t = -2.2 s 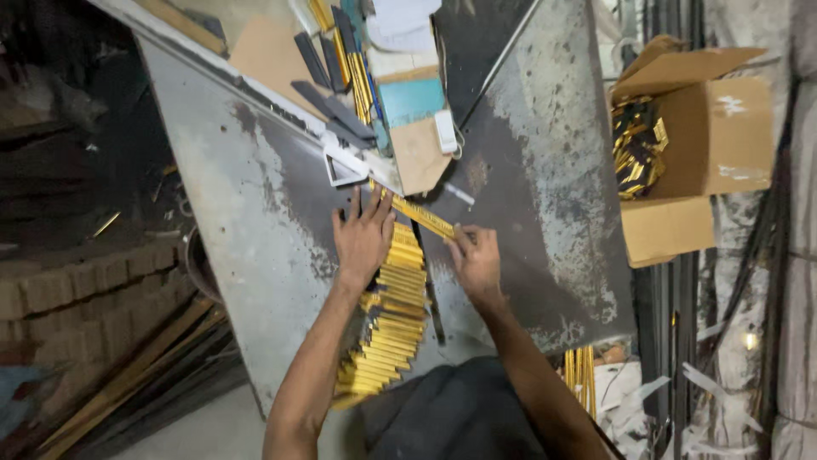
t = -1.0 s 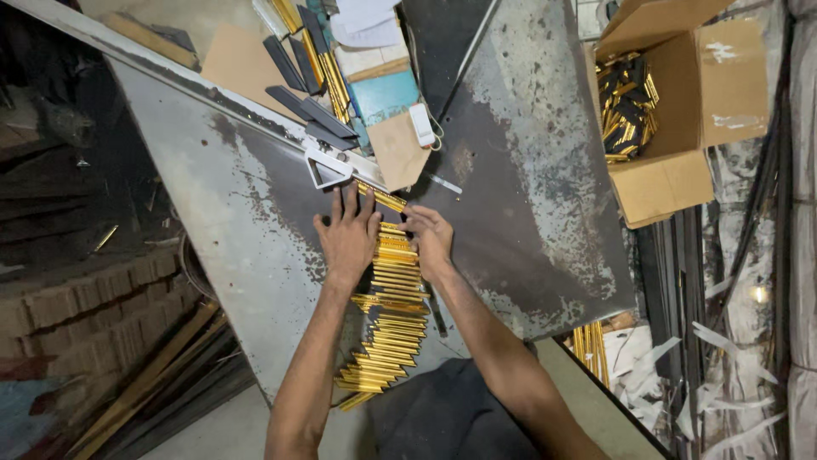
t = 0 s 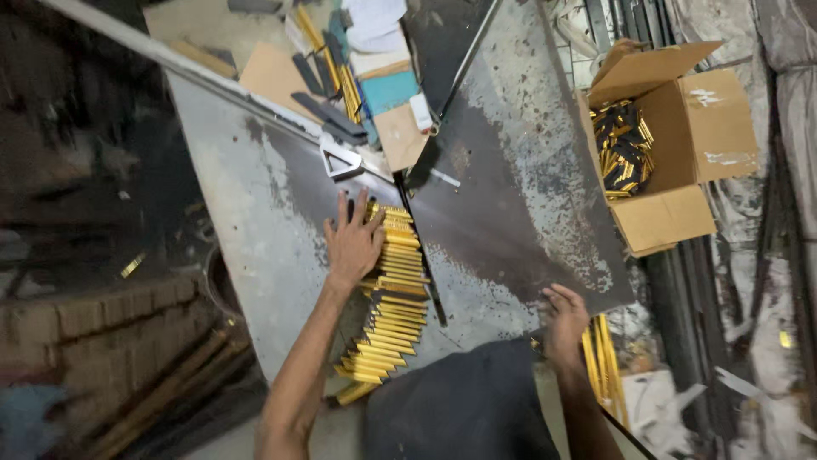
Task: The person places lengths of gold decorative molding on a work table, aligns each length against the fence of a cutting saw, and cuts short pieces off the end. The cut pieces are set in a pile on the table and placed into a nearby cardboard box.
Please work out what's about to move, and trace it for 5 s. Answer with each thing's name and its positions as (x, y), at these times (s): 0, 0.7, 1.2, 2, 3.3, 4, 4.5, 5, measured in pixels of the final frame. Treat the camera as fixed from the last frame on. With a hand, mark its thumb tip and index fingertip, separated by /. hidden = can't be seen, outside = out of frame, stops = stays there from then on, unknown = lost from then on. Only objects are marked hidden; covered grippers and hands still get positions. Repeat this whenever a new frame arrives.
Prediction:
bunch of cut gold and black molding pieces: (393, 300) (416, 279) (403, 296) (419, 323) (396, 311) (534, 258) (661, 171) hidden
left hand: (380, 229)/(379, 208) (413, 357)/(410, 336) (377, 342)/(337, 374) (429, 333)/(383, 336) (406, 313)/(372, 294) (554, 269)/(507, 229) (690, 182)/(639, 146) (415, 300)/(385, 289)
right hand: (554, 293)/(555, 284) (493, 263)/(488, 258) (390, 277)/(393, 205) (417, 322)/(433, 293) (394, 301)/(403, 291) (534, 254)/(530, 251) (675, 154)/(647, 161) (648, 265)/(637, 266)

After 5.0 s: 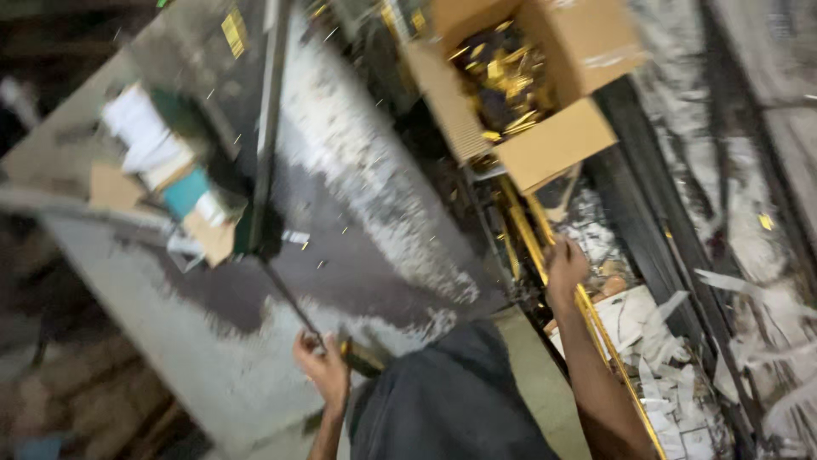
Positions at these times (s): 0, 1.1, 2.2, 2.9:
few gold and black molding pieces: (359, 355) (365, 342) (459, 308) hidden
left hand: (329, 334)/(302, 329) (383, 336)/(365, 317) (437, 295)/(426, 268) (380, 316)/(392, 313)
right hand: (557, 234)/(550, 235) (410, 332)/(414, 310) (452, 304)/(451, 287) (561, 220)/(548, 243)

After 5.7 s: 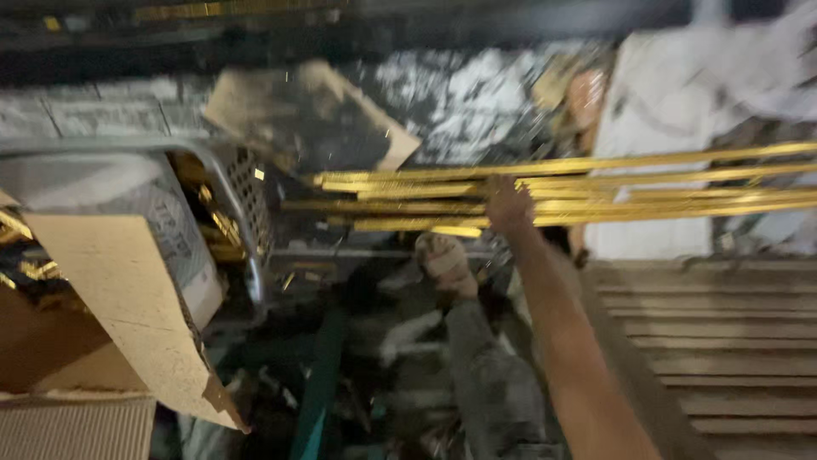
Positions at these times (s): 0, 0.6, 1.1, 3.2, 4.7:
long gold molding strip: (568, 216) (641, 239) outside hidden outside
left hand: (353, 439)/(343, 426) (355, 452)/(340, 432) outside unknown
right hand: (476, 199)/(484, 166) (542, 248)/(533, 237) outside unknown

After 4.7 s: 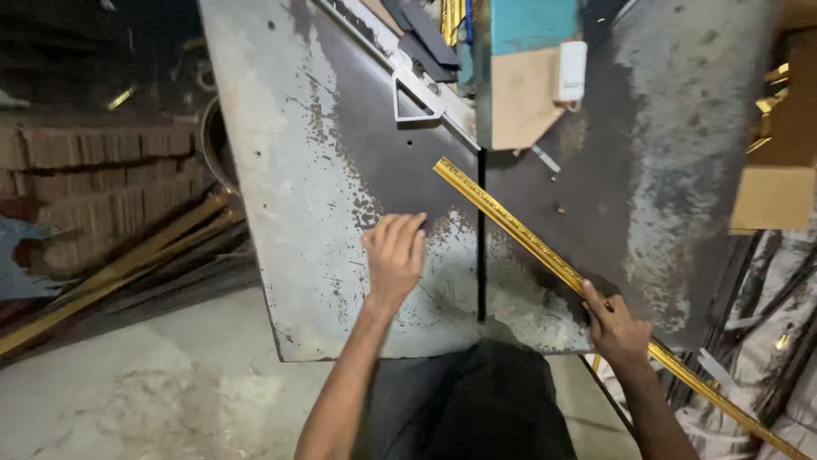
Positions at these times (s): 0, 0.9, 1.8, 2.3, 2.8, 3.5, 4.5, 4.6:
long gold molding strip: (600, 302) (612, 299) (658, 333) (651, 318) (671, 341) (661, 331) (671, 345) (662, 341)
small stack of cut gold molding pieces: hidden hidden (447, 233) (455, 253) (464, 235) (469, 270) stops
left hand: (421, 235)/(419, 217) (452, 217)/(454, 177) (441, 250)/(442, 212) (456, 190)/(458, 156) (454, 230)/(458, 198) (458, 190)/(461, 162) stops
right hand: (588, 306)/(586, 280) (600, 309)/(589, 283) (591, 293)/(606, 276) (552, 255)/(564, 234) (585, 281)/(599, 264) (557, 267)/(571, 247) (560, 276)/(576, 254) (575, 284)/(592, 264)

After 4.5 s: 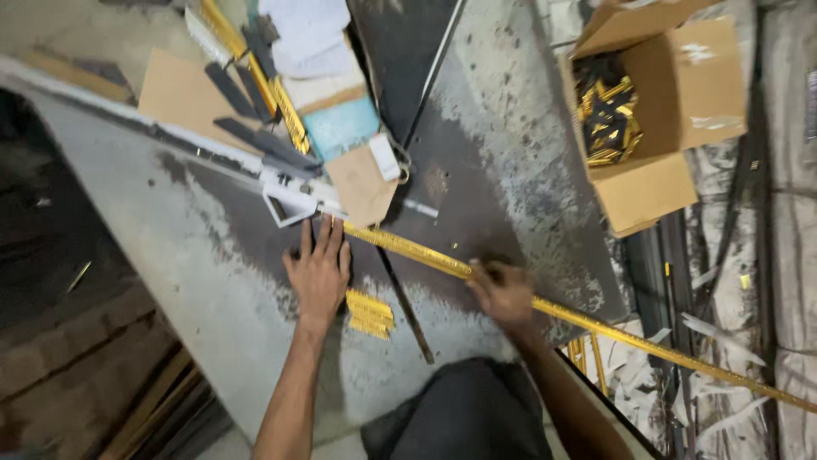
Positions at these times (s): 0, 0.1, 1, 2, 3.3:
long gold molding strip: (571, 317) (563, 316) (571, 318) (558, 311) (591, 323)
left hand: (346, 245)/(336, 218) (340, 241)/(333, 216) (347, 244)/(340, 217) (350, 245)/(344, 219) (362, 278)/(358, 250)
right hand: (470, 286)/(470, 264) (487, 288)/(489, 267) (477, 282)/(477, 263) (475, 279)/(475, 261) (499, 287)/(499, 268)

